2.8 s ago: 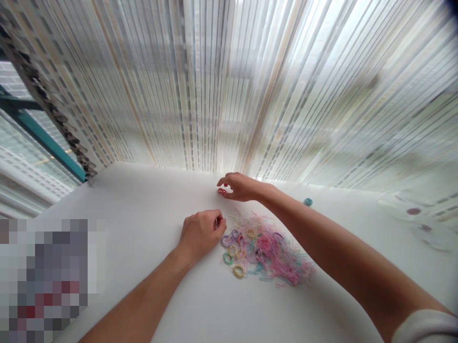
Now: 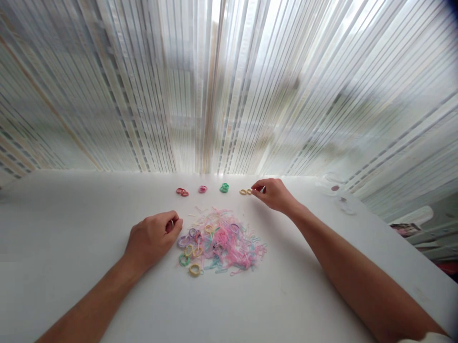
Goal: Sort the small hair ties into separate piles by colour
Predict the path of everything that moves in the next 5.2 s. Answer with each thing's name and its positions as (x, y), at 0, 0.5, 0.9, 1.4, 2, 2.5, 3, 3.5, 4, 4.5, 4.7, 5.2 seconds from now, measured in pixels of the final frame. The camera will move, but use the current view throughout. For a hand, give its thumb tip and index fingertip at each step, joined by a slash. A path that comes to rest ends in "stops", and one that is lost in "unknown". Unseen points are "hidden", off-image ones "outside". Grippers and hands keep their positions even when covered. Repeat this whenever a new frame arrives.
right hand: (254, 190)/(252, 191) (249, 191)/(247, 193) (246, 191)/(247, 188) (244, 191)/(247, 191) (250, 192)/(252, 191) (245, 212)/(247, 217) (214, 219)/(213, 223) (214, 231)/(214, 234) (211, 223)/(210, 225) (211, 228)/(204, 223) (212, 225)/(207, 222) (218, 226)/(210, 223)

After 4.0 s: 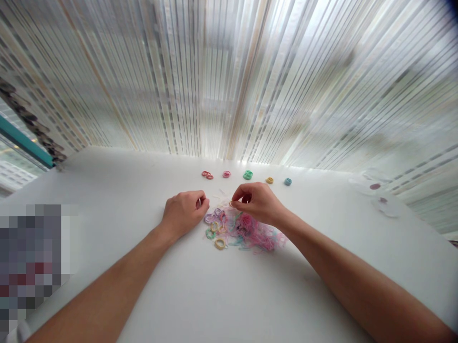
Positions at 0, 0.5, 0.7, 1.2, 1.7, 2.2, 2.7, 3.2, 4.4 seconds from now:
yellow hair tie: (233, 205) (234, 204) (237, 205) (241, 206) (247, 201) (258, 186) (280, 173) (270, 178) (271, 179)
right hand: (235, 204)/(234, 206) (235, 209)/(228, 203) (236, 205)/(231, 202) (242, 208)/(234, 204) (250, 204)/(249, 204) (257, 191)/(260, 192) (279, 175)/(281, 177) (271, 180)/(270, 180) (247, 196)/(250, 203)

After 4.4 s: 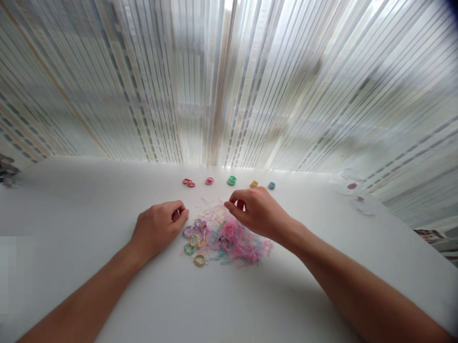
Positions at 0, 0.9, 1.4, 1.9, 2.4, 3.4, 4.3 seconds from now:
yellow hair tie: (200, 243) (200, 243) (200, 243) (199, 248) (199, 247) (221, 211) (223, 213)
right hand: (228, 205)/(231, 212) (226, 209)/(231, 215) (207, 249)/(203, 254) (205, 249)/(205, 253) (205, 249)/(201, 254) (221, 210)/(216, 206) (224, 217)/(227, 215)

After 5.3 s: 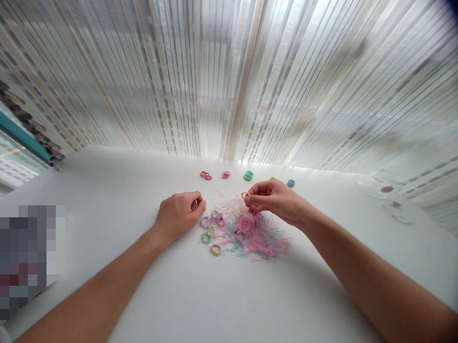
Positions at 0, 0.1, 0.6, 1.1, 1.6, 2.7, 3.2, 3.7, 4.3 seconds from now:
yellow hair tie: (245, 196) (247, 194) (281, 168) (275, 176) (272, 178) hidden hidden (274, 179) (274, 179)
right hand: (243, 204)/(248, 202) (243, 200)/(249, 200) (277, 166)/(283, 169) (275, 174)/(277, 175) (271, 179)/(271, 175) (255, 187)/(253, 188) (256, 187)/(255, 191) (268, 211)/(268, 217) (284, 217)/(286, 230)

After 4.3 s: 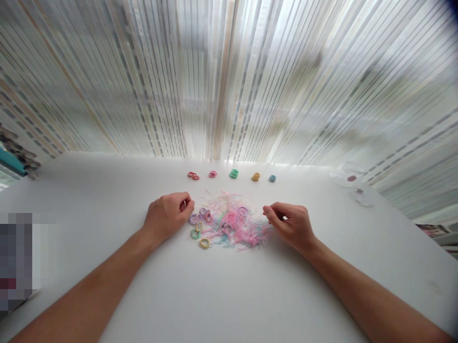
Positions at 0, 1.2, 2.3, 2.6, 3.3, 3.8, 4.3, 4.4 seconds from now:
right hand: (265, 209)/(268, 221) (263, 210)/(266, 224) (249, 232)/(241, 221) (243, 241)/(236, 230) (254, 227)/(248, 223) (267, 223)/(257, 211) (267, 236)/(261, 231) (269, 234)/(262, 231)

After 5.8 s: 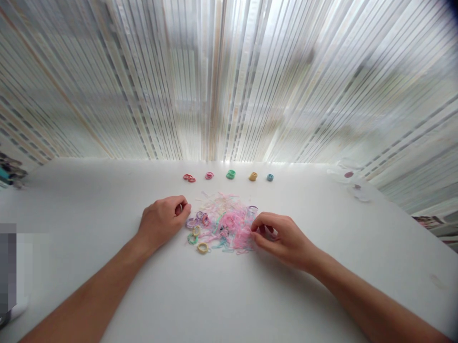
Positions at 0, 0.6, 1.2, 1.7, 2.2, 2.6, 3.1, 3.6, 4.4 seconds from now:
pink hair tie: hidden (254, 232) (256, 234) (257, 233) (255, 231) (259, 223) (258, 223) (250, 216) (217, 174)
right hand: (254, 235)/(254, 238) (260, 233)/(254, 229) (263, 238)/(259, 240) (262, 237)/(258, 237) (261, 233)/(260, 234) (257, 231)/(253, 221) (256, 224)/(252, 215) (248, 218)/(251, 214) (216, 173)/(217, 174)

